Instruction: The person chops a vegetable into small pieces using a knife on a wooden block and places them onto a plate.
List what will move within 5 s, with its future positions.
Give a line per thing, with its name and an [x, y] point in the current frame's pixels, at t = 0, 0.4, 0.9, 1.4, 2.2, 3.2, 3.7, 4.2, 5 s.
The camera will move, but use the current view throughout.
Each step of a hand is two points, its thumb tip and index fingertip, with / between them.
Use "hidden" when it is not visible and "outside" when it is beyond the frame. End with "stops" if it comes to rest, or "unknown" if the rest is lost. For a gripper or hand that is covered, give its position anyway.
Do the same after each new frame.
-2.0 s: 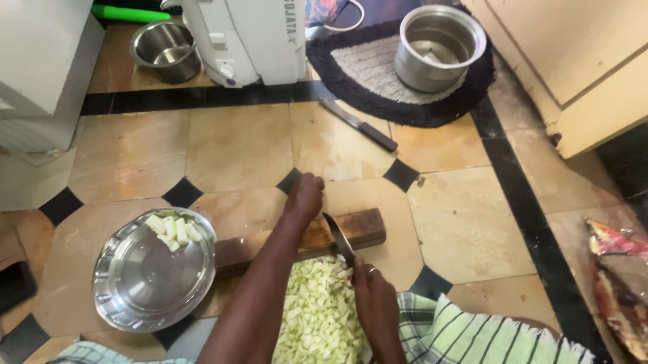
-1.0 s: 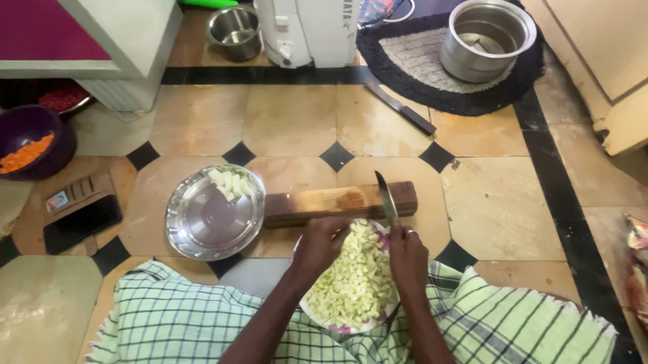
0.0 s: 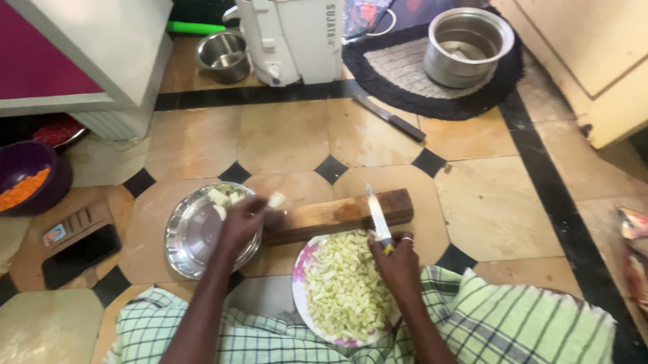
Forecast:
knife with yellow and black handle: [382, 229] [378, 233] [384, 230] [379, 229] [364, 234] [362, 229] [361, 225] [360, 219] [359, 232]
pale green vegetable chunk: [275, 201] [354, 224] [355, 234] [354, 213] stops
left hand: [267, 209]/[267, 201] [347, 217]/[347, 209] [354, 235]/[355, 228] [352, 221]/[349, 218] [352, 211]/[355, 208] [351, 210]/[354, 207] stops
right hand: [374, 240]/[393, 242] [376, 251]/[382, 250] [378, 245]/[386, 249] [376, 247]/[383, 249] [362, 251]/[373, 248] [360, 246]/[368, 249] [358, 241]/[367, 245] [356, 232]/[365, 238] [356, 248]/[364, 255]

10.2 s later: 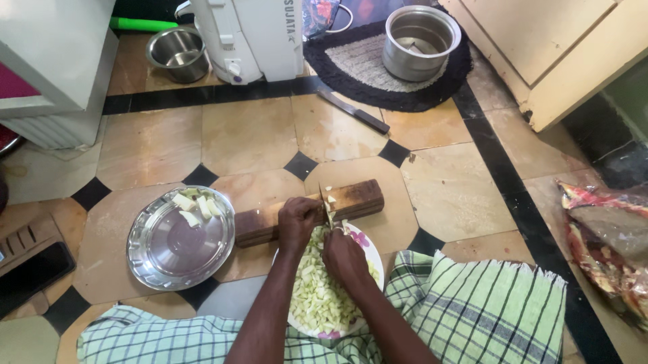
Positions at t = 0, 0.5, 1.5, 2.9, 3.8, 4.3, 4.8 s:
knife with yellow and black handle: [329, 219] [332, 230] [328, 218] [330, 230] [358, 232] [363, 231] [358, 268]
left hand: [315, 209]/[318, 204] [315, 208]/[319, 203] [316, 209]/[318, 204] [312, 210]/[314, 205] [322, 209]/[322, 202] [338, 246]/[337, 246] [345, 281]/[358, 256]
right hand: [327, 240]/[335, 241] [331, 248]/[339, 255] [326, 239]/[335, 236] [329, 245]/[339, 252] [364, 250]/[374, 249] [367, 248]/[379, 247] [371, 294]/[379, 280]

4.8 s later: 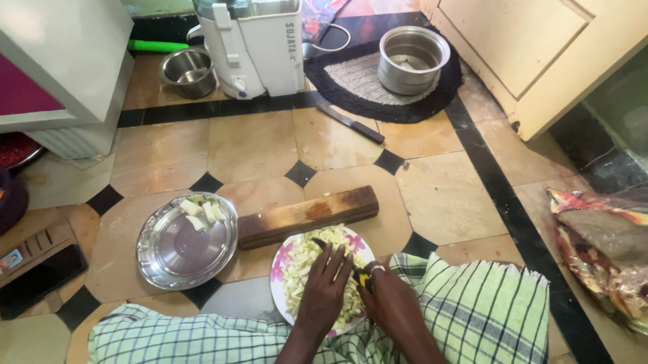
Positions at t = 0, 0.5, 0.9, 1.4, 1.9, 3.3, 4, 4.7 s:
knife with yellow and black handle: [349, 265] [362, 267] [367, 248] [369, 240] [364, 244] [371, 233] [370, 237] [365, 246]
left hand: [337, 278]/[349, 253] [344, 277]/[341, 258] [354, 276]/[355, 263] [350, 246]/[351, 241] [355, 258]/[351, 247] [326, 188]/[326, 186] [320, 189]/[323, 186] [316, 262]/[325, 254]
right hand: [361, 290]/[369, 276] [377, 287]/[383, 275] [372, 267]/[384, 258] [371, 258]/[383, 253] [367, 264]/[378, 256] [372, 250]/[385, 250] [368, 250]/[381, 248] [365, 263]/[380, 256]

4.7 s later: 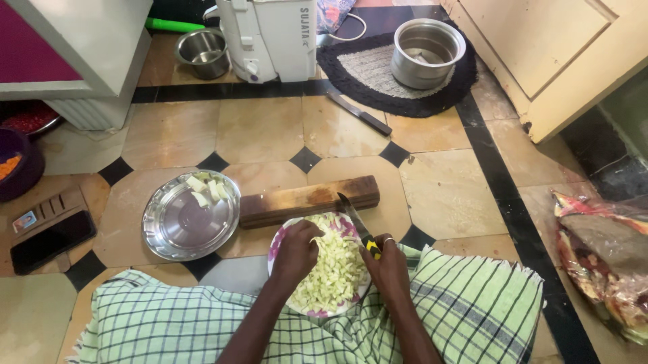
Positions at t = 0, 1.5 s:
left hand: [313, 243]/[322, 235] [207, 206]/[199, 208]

